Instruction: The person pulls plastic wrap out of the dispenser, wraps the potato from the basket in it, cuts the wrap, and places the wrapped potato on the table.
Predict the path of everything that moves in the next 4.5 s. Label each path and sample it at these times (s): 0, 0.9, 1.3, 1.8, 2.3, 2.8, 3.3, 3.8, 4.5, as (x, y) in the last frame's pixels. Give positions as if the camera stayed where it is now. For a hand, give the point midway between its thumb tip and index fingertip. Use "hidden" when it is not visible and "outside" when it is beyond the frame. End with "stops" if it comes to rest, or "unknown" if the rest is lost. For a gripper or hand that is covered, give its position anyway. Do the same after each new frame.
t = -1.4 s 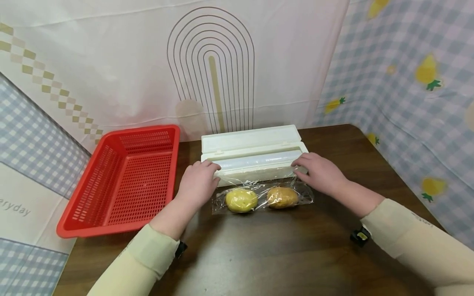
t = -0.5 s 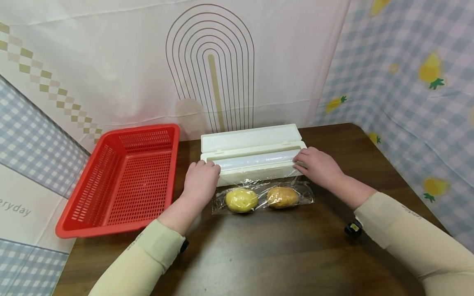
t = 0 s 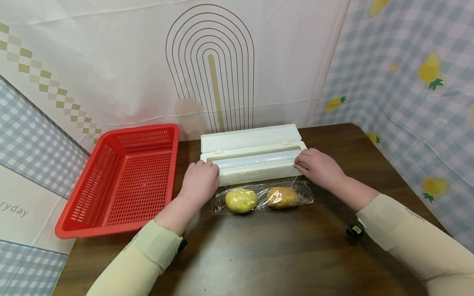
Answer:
left hand: (217, 177) (217, 192) (218, 198) (221, 206) (223, 208) (225, 208) (220, 205) (240, 194) (286, 180)
right hand: (297, 167) (304, 181) (305, 188) (304, 195) (301, 199) (301, 200) (304, 198) (311, 193) (305, 203)

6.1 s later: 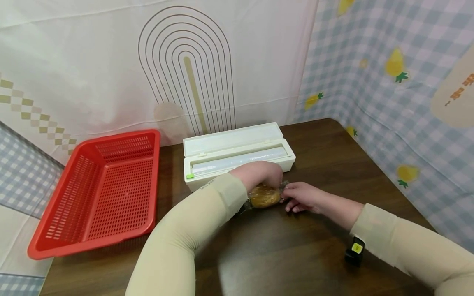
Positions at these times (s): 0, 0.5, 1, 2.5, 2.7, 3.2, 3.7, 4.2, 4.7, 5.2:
brown potato: (264, 197) (264, 197) (264, 197) (264, 197) (264, 197) (258, 197) (256, 199) stops
left hand: (276, 186) (279, 186) (281, 184) (277, 180) (271, 178) (269, 185) (260, 192) (261, 194) (260, 185) (227, 181)
right hand: (283, 196) (281, 195) (277, 191) (281, 192) (280, 193) (274, 195) (269, 199) (269, 205) (265, 200) (259, 195)

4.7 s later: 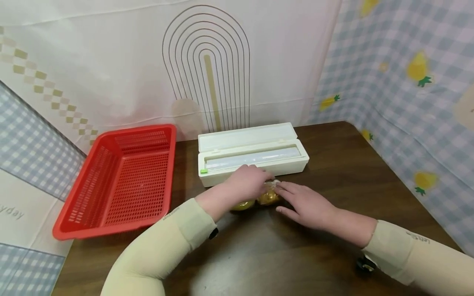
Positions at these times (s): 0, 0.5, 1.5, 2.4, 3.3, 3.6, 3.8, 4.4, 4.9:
clear plastic wrap sheet: (258, 200) (256, 196) (245, 204) (244, 205) (246, 204) (246, 204) (249, 203) (253, 200) (253, 200)
left hand: (272, 184) (240, 178) (219, 215) (216, 207) (225, 209) (224, 209) (225, 209) (228, 208) (228, 206)
right hand: (277, 199) (270, 193) (223, 190) (219, 196) (219, 198) (219, 198) (220, 196) (224, 192) (225, 193)

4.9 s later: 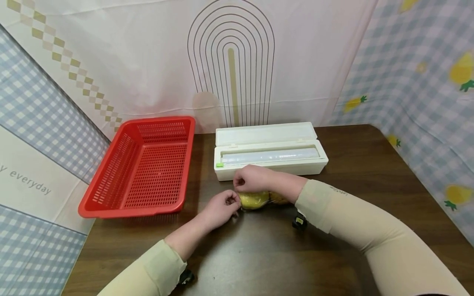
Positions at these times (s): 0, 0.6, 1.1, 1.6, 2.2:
left hand: (242, 202) (241, 197) (241, 197) (244, 194) (247, 194)
right hand: (239, 189) (241, 185) (285, 171) (295, 197) (293, 204)

